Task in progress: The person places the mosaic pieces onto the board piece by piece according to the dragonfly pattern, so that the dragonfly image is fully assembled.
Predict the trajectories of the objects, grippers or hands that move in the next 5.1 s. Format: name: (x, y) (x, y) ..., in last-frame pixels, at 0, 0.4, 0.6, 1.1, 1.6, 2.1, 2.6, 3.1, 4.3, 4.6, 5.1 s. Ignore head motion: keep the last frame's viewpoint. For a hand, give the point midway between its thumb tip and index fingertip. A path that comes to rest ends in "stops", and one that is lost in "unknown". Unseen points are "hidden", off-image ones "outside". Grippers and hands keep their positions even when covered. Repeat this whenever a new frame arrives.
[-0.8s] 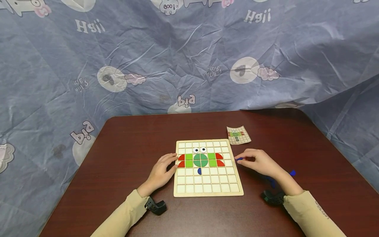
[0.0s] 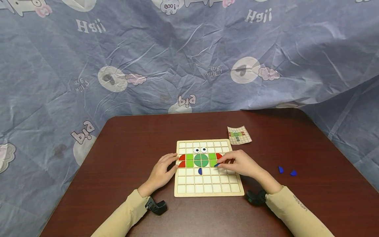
blue semicircle mosaic piece: (217, 165) (211, 168) (208, 168) (204, 170) stops
right hand: (222, 166) (216, 169) (213, 170) (209, 173) (208, 174) (208, 173) (208, 173) (208, 173) (245, 164) (257, 168) (267, 171)

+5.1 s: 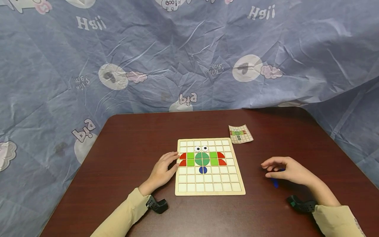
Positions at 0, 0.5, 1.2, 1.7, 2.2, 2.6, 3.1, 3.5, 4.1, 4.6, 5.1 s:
blue semicircle mosaic piece: (273, 178) (273, 178) (269, 172) (267, 172) (265, 171) (264, 169) (248, 165) (233, 164) (214, 168) (203, 175) (202, 178)
right hand: (269, 171) (272, 174) (272, 173) (272, 173) (270, 173) (267, 170) (251, 166) (236, 165) (217, 167) (207, 173) (206, 176)

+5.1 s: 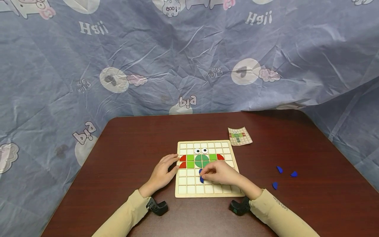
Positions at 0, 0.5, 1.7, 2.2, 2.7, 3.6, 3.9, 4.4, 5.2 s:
right hand: (206, 178) (205, 179) (209, 175) (231, 165) (255, 161) (281, 160) (285, 162) (285, 165) (281, 167)

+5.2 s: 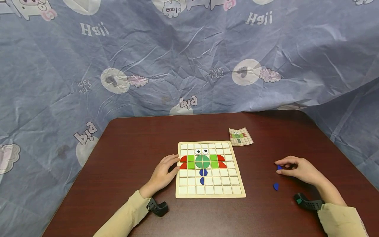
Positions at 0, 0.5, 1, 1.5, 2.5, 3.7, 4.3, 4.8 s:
blue semicircle mosaic piece: (279, 168) (280, 168) (279, 167) (275, 164) (244, 163) (210, 175) (208, 179) (207, 180)
right hand: (282, 167) (282, 168) (281, 167) (278, 164) (246, 165) (211, 177) (209, 181) (209, 182)

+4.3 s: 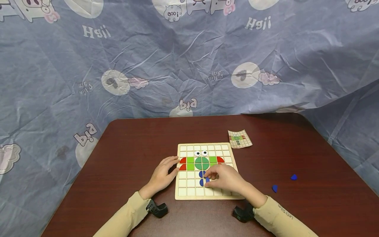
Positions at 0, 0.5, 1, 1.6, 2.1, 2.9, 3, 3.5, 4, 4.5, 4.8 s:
right hand: (209, 183) (208, 184) (208, 184) (209, 184) (209, 184) (218, 182) (222, 182) (241, 183) (255, 180) (269, 182) (275, 184)

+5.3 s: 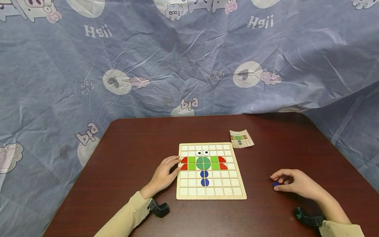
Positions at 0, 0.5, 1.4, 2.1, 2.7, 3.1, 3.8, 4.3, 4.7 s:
blue semicircle mosaic piece: (276, 184) (274, 182) (268, 180) (242, 173) (222, 176) (207, 181) (203, 189) (204, 192) (204, 193)
right hand: (278, 184) (277, 184) (270, 182) (247, 171) (226, 175) (212, 180) (206, 188) stops

